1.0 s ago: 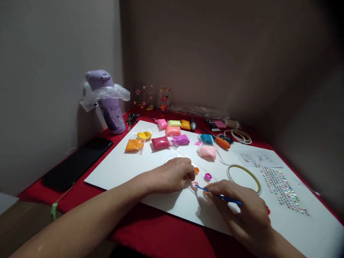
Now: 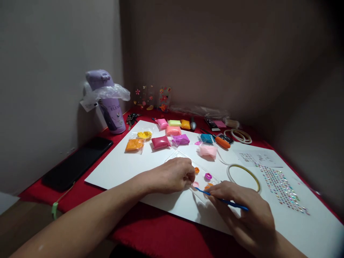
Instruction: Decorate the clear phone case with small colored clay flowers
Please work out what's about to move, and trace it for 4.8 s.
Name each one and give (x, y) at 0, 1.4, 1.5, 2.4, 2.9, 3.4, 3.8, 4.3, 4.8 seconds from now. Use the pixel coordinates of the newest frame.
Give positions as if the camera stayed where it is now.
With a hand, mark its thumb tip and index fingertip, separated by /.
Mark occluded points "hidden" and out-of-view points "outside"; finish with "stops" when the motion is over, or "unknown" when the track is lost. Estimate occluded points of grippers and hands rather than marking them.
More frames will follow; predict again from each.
blue tweezers: (223, 200) (224, 197) (224, 197) (224, 196) (221, 194) (220, 192) (220, 191) (253, 164) (239, 164)
left hand: (189, 182)/(192, 186) (190, 183)/(193, 186) (190, 183)/(192, 186) (193, 184)/(193, 186) (196, 186)/(194, 186) (195, 185)/(196, 185) (194, 184)/(195, 185) (191, 182)/(195, 181) (189, 176)/(195, 175)
right hand: (214, 199)/(210, 198) (218, 199)/(213, 196) (219, 198)/(213, 197) (218, 197)/(211, 192) (214, 194)/(209, 191) (213, 191)/(206, 187) (213, 191)/(206, 187) (245, 170)/(240, 162) (245, 160)/(243, 159)

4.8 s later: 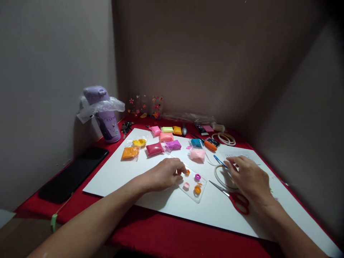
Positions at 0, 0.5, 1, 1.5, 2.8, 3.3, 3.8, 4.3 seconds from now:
clear phone case with clay flowers: (186, 178) (184, 174) (184, 174) (184, 179) (193, 145) (186, 147) (188, 149) (189, 153)
red-handled scissors: (230, 196) hidden hidden hidden (229, 198) (222, 187) (201, 182) (200, 186)
left hand: (181, 178)/(186, 177) (178, 163)/(176, 168) (181, 181)/(174, 173) (179, 176)/(176, 179) (184, 147)/(185, 145) (182, 149)/(179, 146) (184, 149)/(182, 149) (187, 152)/(185, 150)
right hand: (228, 161)/(227, 160) (213, 180)/(209, 181) (204, 168)/(200, 170) (202, 170)/(199, 179) (242, 203)/(235, 204) (222, 190)/(219, 187) (203, 189)/(201, 186) (204, 193)/(202, 192)

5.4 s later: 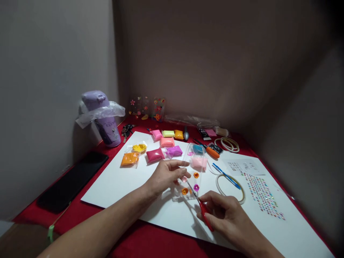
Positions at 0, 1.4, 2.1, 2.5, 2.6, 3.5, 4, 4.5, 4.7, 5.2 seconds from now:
clear phone case with clay flowers: (191, 173) (191, 177) (191, 180) (191, 183) (191, 182) (190, 184) (188, 196) (189, 199) stops
red-handled scissors: (200, 202) (200, 204) (200, 205) (200, 207) (200, 207) (203, 212) stops
left hand: (190, 169)/(190, 165) (190, 170)/(191, 167) (191, 172)/(191, 169) (191, 174)/(192, 170) (191, 174)/(192, 171) (190, 174)/(191, 172) (192, 178)/(192, 188) (194, 180)/(192, 191) stops
right hand: (206, 214)/(202, 213) (207, 216)/(204, 216) (204, 219)/(203, 218) (204, 220)/(203, 220) (205, 219)/(203, 219) (210, 223)/(207, 223) (208, 224)/(210, 226) (208, 225)/(207, 226) stops

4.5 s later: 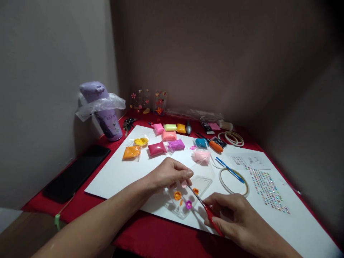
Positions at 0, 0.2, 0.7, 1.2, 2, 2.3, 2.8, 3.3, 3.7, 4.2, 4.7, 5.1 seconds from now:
clear phone case with clay flowers: (191, 191) (191, 192) (191, 192) (190, 180) (195, 170) (195, 171) (196, 176) (195, 177) (195, 177) (195, 178) (195, 177) (195, 174)
left hand: (197, 173)/(194, 184) (196, 173)/(194, 184) (196, 174)/(194, 185) (193, 166)/(192, 176) (193, 167)/(191, 165) (193, 168)/(191, 165) (195, 172)/(193, 169) (194, 172)/(194, 169) (194, 171)/(194, 168) (193, 173)/(193, 169) (193, 172)/(193, 168) (193, 170)/(193, 167)

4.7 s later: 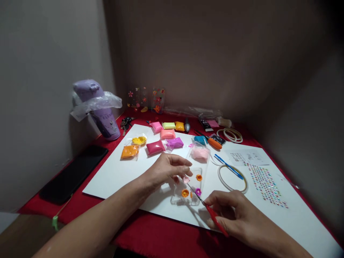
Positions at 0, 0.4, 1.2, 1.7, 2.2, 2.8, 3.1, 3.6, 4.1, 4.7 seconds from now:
clear phone case with clay flowers: (194, 175) (194, 172) (194, 173) (194, 173) (195, 174) (195, 175) (195, 176) (194, 171) stops

